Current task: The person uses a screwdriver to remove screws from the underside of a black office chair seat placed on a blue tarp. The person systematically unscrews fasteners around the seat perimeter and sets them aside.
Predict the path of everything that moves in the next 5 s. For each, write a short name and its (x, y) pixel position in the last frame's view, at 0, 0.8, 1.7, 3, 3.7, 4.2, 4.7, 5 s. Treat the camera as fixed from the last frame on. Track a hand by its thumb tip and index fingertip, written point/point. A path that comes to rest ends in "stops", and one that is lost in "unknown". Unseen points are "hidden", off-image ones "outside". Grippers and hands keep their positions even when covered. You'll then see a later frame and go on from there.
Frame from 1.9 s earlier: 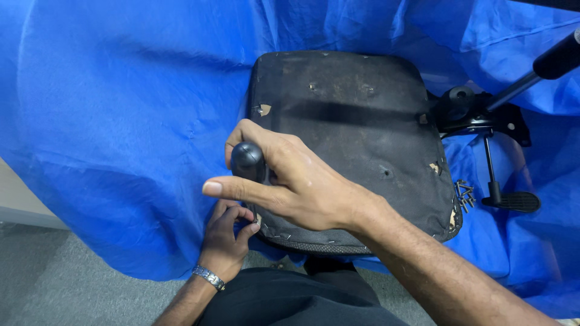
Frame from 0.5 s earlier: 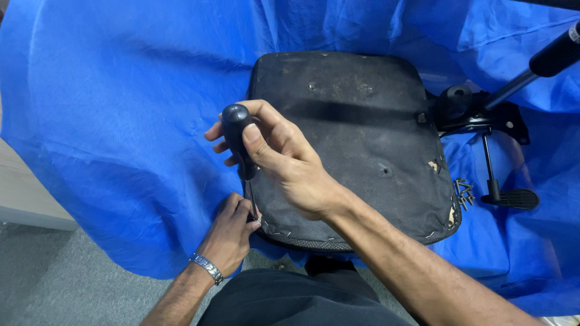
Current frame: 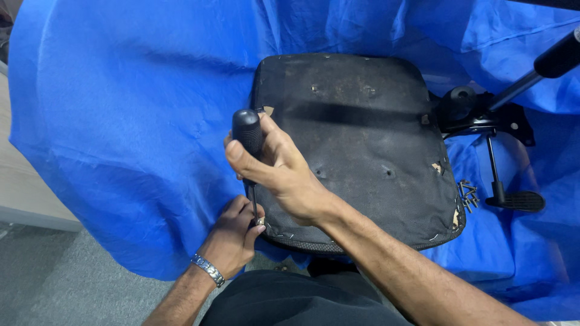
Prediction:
black-handled screwdriver: (248, 149) (313, 144) (350, 168) stops
left hand: (262, 224)/(259, 216) (264, 213)/(256, 218) (264, 212)/(254, 215) (263, 222)/(253, 221) (262, 229)/(259, 211) (262, 211)/(249, 216) (261, 215)/(252, 219) (260, 205)/(246, 224)
right hand: (230, 146)/(231, 141) (318, 107)/(301, 112) (336, 170)/(352, 174) stops

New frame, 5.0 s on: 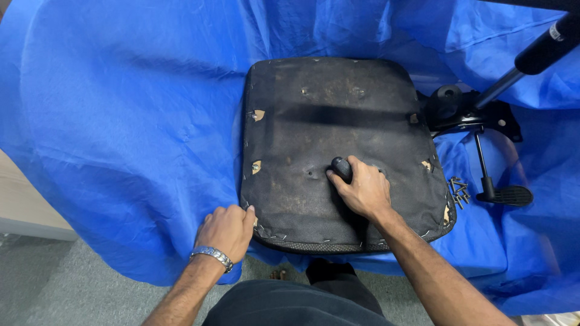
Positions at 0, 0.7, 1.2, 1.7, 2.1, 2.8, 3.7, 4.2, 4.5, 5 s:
black-handled screwdriver: (342, 170) (342, 170) (342, 170) (343, 170) (342, 170) (273, 165) (255, 176) stops
left hand: (255, 207)/(242, 227) (256, 212)/(246, 221) (258, 218)/(245, 222) (255, 234)/(257, 214) (259, 227)/(249, 224) (251, 182)/(243, 169) (241, 187)/(226, 184) (241, 186)/(230, 184) (242, 189)/(231, 187) (244, 189)/(232, 188)
right hand: (330, 174)/(344, 177) (329, 174)/(345, 178) (330, 174)/(345, 178) (330, 174)/(345, 179) (329, 175)/(345, 177) (260, 184)/(248, 161) (259, 238)/(235, 228) (251, 232)/(251, 230) (259, 246)/(237, 237) (249, 226)/(250, 223)

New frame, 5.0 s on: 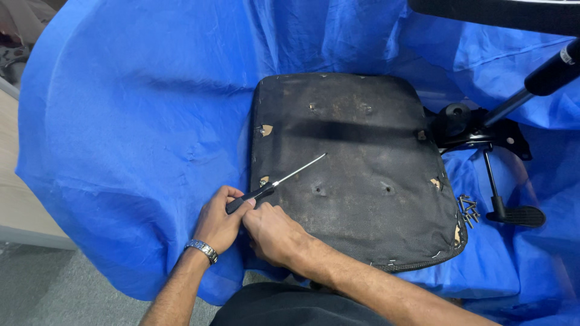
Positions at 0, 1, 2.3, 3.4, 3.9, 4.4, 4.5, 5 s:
black-handled screwdriver: (265, 190) (262, 190) (279, 185) (279, 175) (299, 170) (314, 105) (305, 108) (290, 110)
left hand: (252, 201)/(240, 199) (251, 202)/(240, 200) (274, 205)/(251, 204) (281, 189)/(268, 201) (281, 159)/(294, 186) (275, 210)/(251, 171) (274, 209)/(249, 174) (275, 210)/(249, 180)
right hand: (257, 237)/(258, 234) (257, 245)/(261, 243) (412, 171)/(411, 173) (415, 156)/(421, 154) (297, 178)/(292, 156) (306, 110)/(303, 109) (300, 110)/(292, 108) (277, 127)/(279, 102)

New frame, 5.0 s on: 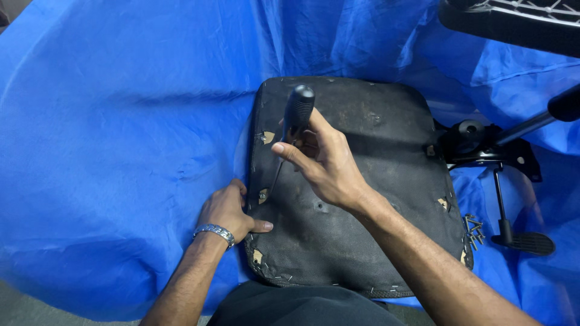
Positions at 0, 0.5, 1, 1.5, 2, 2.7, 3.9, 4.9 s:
black-handled screwdriver: (293, 129) (291, 127) (289, 125) (289, 123) (291, 123) (299, 120) (347, 123) (345, 156)
small metal screw: (263, 196) (265, 195) (265, 195) (264, 195) (265, 195) (264, 194) (268, 185) (280, 181)
left hand: (269, 229)/(242, 193) (271, 229)/(243, 194) (271, 229)/(244, 192) (271, 230)/(244, 194) (271, 229)/(244, 194) (272, 228)/(244, 193) (274, 192)/(264, 190) (289, 185)/(281, 181)
right hand: (277, 149)/(281, 118) (273, 145)/(283, 118) (269, 143)/(285, 117) (268, 140)/(280, 117) (271, 140)/(282, 116) (278, 135)/(289, 121) (345, 111)/(350, 117) (322, 167)/(331, 178)

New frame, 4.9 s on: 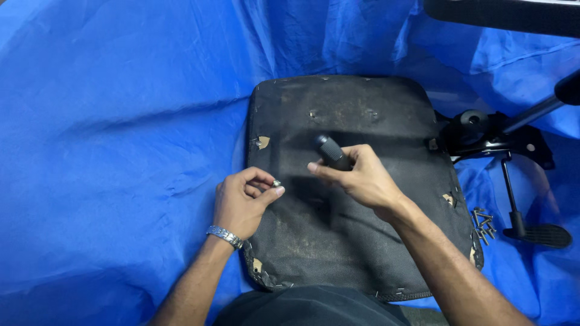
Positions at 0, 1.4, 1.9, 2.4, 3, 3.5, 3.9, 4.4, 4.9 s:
black-handled screwdriver: (333, 156) (473, 197) (460, 161) (352, 104) (296, 101) (294, 89) (294, 84) (300, 76) (293, 82)
left hand: (280, 189)/(273, 185) (301, 227)/(280, 173) (303, 229)/(278, 172) (294, 191)/(266, 165) (280, 178)/(242, 151) stops
right hand: (310, 169)/(322, 180) (465, 209)/(477, 202) (443, 168)/(458, 165) (332, 111)/(335, 105) (279, 114)/(288, 103) (276, 100)/(285, 102) (280, 94)/(288, 99) (284, 84)/(295, 91) (276, 93)/(289, 87)

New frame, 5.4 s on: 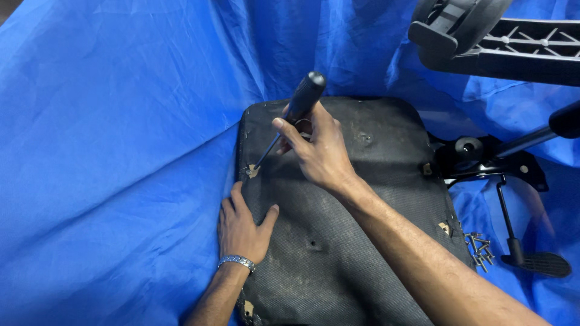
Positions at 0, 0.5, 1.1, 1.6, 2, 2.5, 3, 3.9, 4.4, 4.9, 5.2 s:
black-handled screwdriver: (295, 111) (282, 114) (254, 118) (238, 114) (230, 112) (247, 124) (253, 128) (326, 178) (320, 142) (291, 124) (284, 119)
left hand: (277, 208)/(238, 183) (278, 209)/(238, 183) (279, 210)/(238, 183) (269, 201)/(240, 181) (228, 118)/(210, 87) (270, 124)/(229, 126) (289, 106)/(274, 129) (298, 185)/(303, 182) (266, 186)/(229, 166) (267, 185)/(232, 173) (268, 185)/(232, 172)
right hand: (274, 122)/(285, 116) (264, 124)/(274, 117) (243, 138)/(241, 123) (233, 134)/(224, 124) (239, 142)/(229, 100) (304, 197)/(305, 172) (313, 211)/(311, 189) (307, 191)/(311, 172) (305, 147)/(304, 143) (275, 134)/(280, 129) (266, 134)/(272, 128)

